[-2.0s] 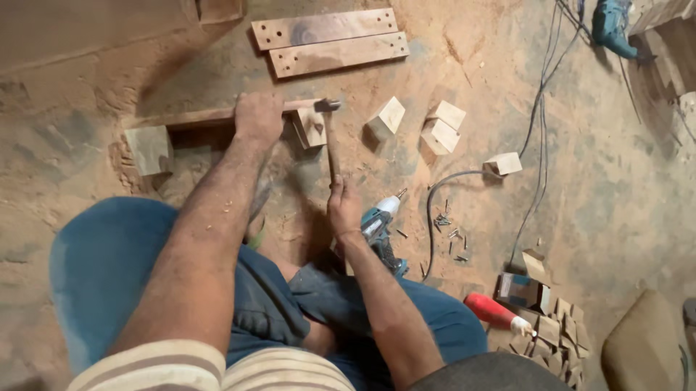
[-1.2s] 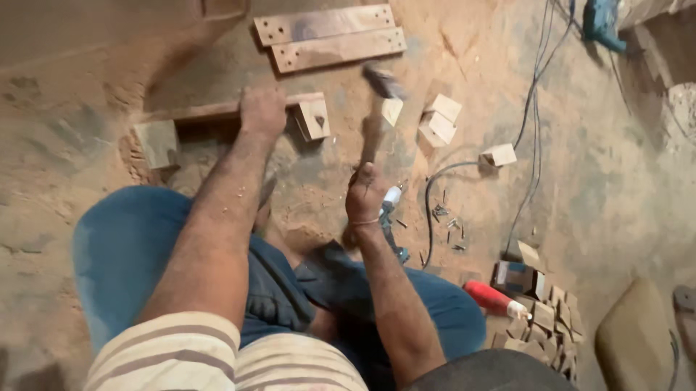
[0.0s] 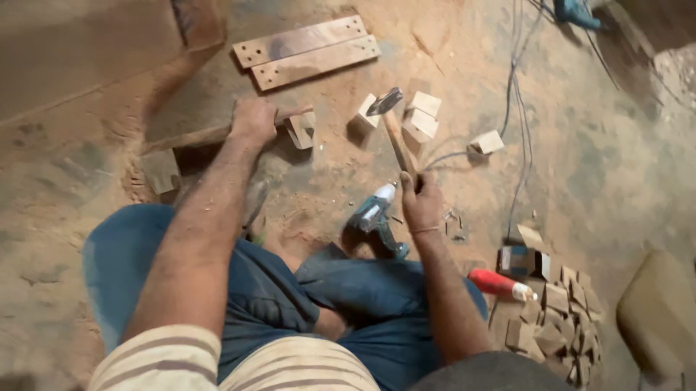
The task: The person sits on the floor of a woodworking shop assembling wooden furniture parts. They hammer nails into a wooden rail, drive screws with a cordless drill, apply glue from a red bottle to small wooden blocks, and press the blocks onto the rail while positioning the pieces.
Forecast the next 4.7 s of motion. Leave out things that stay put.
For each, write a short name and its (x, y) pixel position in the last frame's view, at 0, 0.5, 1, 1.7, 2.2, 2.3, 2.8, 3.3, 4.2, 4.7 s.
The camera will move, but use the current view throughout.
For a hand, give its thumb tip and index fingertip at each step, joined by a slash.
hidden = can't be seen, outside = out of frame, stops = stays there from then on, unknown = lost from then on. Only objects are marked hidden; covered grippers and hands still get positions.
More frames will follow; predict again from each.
wooden rail with two end blocks: (226, 134) (255, 181) (249, 189) (240, 178) (241, 182) (240, 182) (232, 154) (226, 123) stops
wooden-handled hammer: (411, 168) (443, 211) (458, 229) (459, 238) (463, 239) (463, 236) (458, 229) (399, 209) (376, 188) (410, 200)
left hand: (273, 118)/(278, 112) (311, 204)/(321, 168) (326, 212)/(319, 187) (307, 191)/(305, 166) (300, 189)/(311, 167) (301, 192)/(310, 167) (309, 190)/(303, 155) (276, 146)/(275, 136) (269, 134)/(274, 131) (271, 146)/(274, 134)
right hand: (403, 174)/(411, 181) (425, 199)/(439, 203) (435, 214)/(451, 218) (435, 229)/(451, 227) (441, 226)/(454, 225) (441, 225)/(455, 227) (438, 217)/(454, 218) (394, 204)/(398, 214) (366, 178)/(373, 187) (399, 190)/(406, 199)

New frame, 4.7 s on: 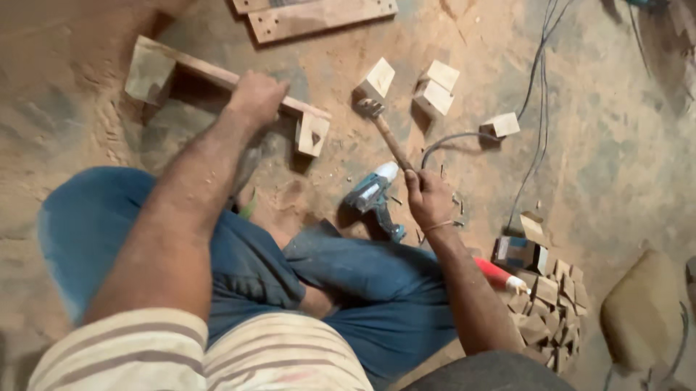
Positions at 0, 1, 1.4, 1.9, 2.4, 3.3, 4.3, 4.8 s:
wooden rail with two end blocks: (231, 80) (233, 132) (236, 132) (236, 129) (241, 118) (230, 108) (230, 114) (241, 116)
wooden-handled hammer: (415, 182) (437, 184) (429, 175) (421, 176) (417, 182) (358, 202) (332, 244) (332, 244)
left hand: (278, 111)/(282, 99) (299, 163)/(305, 136) (302, 155)/(316, 127) (303, 156)/(315, 132) (307, 153)/(316, 121) (293, 142)/(301, 108) (298, 153)/(304, 116) (313, 158)/(320, 113)
right hand: (406, 171)/(411, 181) (427, 173)/(430, 183) (416, 166)/(420, 176) (407, 169)/(414, 181) (405, 170)/(406, 183) (353, 183)/(342, 195) (377, 200)/(383, 194) (399, 199)/(402, 194)

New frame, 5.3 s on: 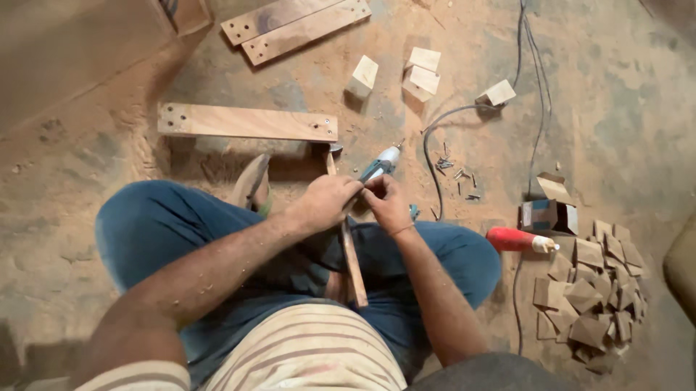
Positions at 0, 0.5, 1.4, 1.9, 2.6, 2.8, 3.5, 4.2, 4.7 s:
wooden rail with two end blocks: (248, 124) (248, 124) (241, 122) (240, 120) stops
teal drill with white nose: (377, 171) (378, 177) (429, 142) (375, 112) (364, 102) (355, 96) (350, 97) stops
small metal screw: (363, 186) (308, 120) (316, 120) stops
left hand: (355, 201)/(355, 193) (317, 123)/(317, 116) (315, 125)/(314, 119) (316, 124)/(316, 117) (319, 125)/(316, 118) (318, 124)/(316, 118) (316, 128)/(316, 112) (314, 139)/(311, 115) (313, 139)/(308, 113)
right hand: (363, 190)/(367, 188) (378, 192)/(388, 180) (417, 171)/(428, 147) (372, 141)/(380, 133) (364, 131)/(370, 127) (357, 124)/(367, 120) (353, 125)/(360, 123) (357, 122)/(360, 101) (355, 121)/(352, 98)

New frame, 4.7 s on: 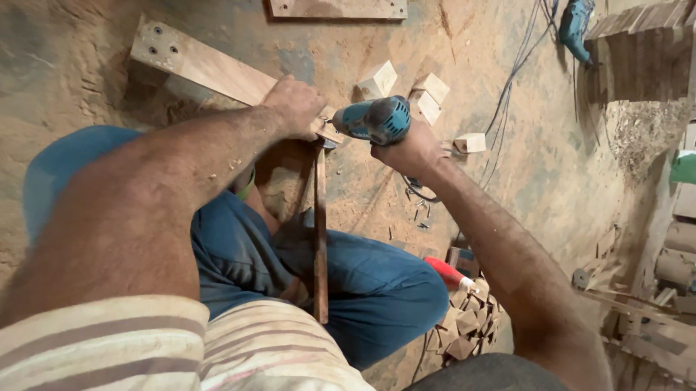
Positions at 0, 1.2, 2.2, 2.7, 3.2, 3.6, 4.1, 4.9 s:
wooden rail with two end blocks: (237, 81) (245, 80) (240, 81) (237, 79) (235, 80) (233, 79) (234, 75) (339, 36)
teal drill with white nose: (375, 119) (376, 114) (380, 120) (377, 125) (373, 125) (373, 124) (365, 117) (359, 182)
left hand: (314, 139)/(316, 108) (312, 139)/(316, 108) (311, 138)/(313, 111) (314, 131)/(313, 110) (317, 133)/(316, 109) (316, 136)/(314, 108) (314, 133)/(312, 108) (371, 49)/(379, 16)
right hand: (375, 148)/(377, 122) (365, 144)/(376, 131) (375, 150)/(382, 122) (374, 149)/(378, 127) (376, 151)/(375, 134) (375, 150)/(376, 136) (366, 144)/(371, 120) (362, 203)/(372, 185)

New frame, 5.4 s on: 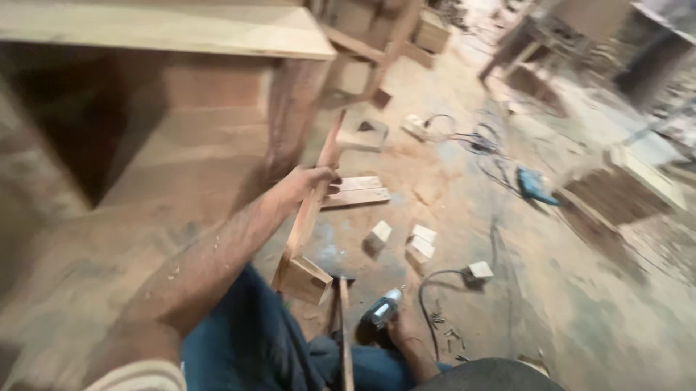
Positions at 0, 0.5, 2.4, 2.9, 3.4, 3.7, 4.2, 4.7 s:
wooden rail with two end blocks: (312, 203) outside hidden hidden hidden hidden hidden hidden
wooden-handled hammer: (346, 342) (346, 342) (455, 362) (441, 374) (426, 386) outside stops
red glue bottle: outside outside outside outside outside outside (467, 389) hidden
left hand: (331, 174)/(337, 173) (30, 261)/(12, 241) unknown
right hand: (385, 319)/(391, 318) (360, 326)/(363, 324) outside/(449, 390) outside outside outside (456, 374)/(459, 366) outside

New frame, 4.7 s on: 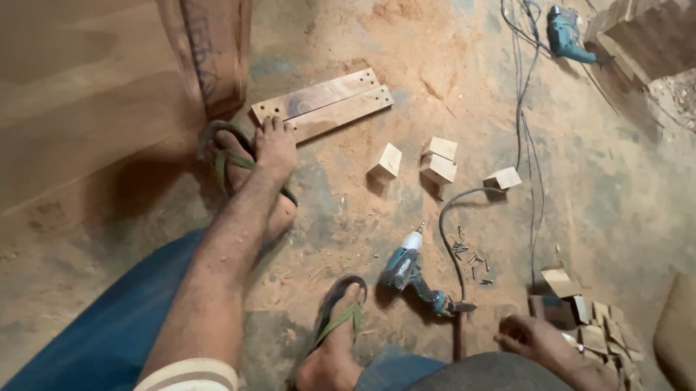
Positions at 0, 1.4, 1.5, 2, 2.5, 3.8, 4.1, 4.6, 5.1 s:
drilled wooden plank: (337, 115) (336, 166) (337, 165) (342, 171) (346, 174) (367, 197) (433, 226) (501, 292) (497, 288)
left hand: (295, 145)/(288, 121) (296, 208)/(315, 213) (299, 209)/(315, 215) (311, 218)/(317, 225) (318, 224)/(323, 235) (363, 253)/(363, 251) (402, 314)/(398, 275) (350, 220)/(349, 195) (268, 120)/(257, 100)
right hand: (497, 337)/(501, 330) (457, 339)/(461, 326) (458, 337)/(461, 324) (459, 333)/(461, 318) (461, 331)/(463, 315) (456, 319)/(458, 309) (463, 306)/(463, 291) (493, 293)/(486, 285) (484, 289)/(482, 287)

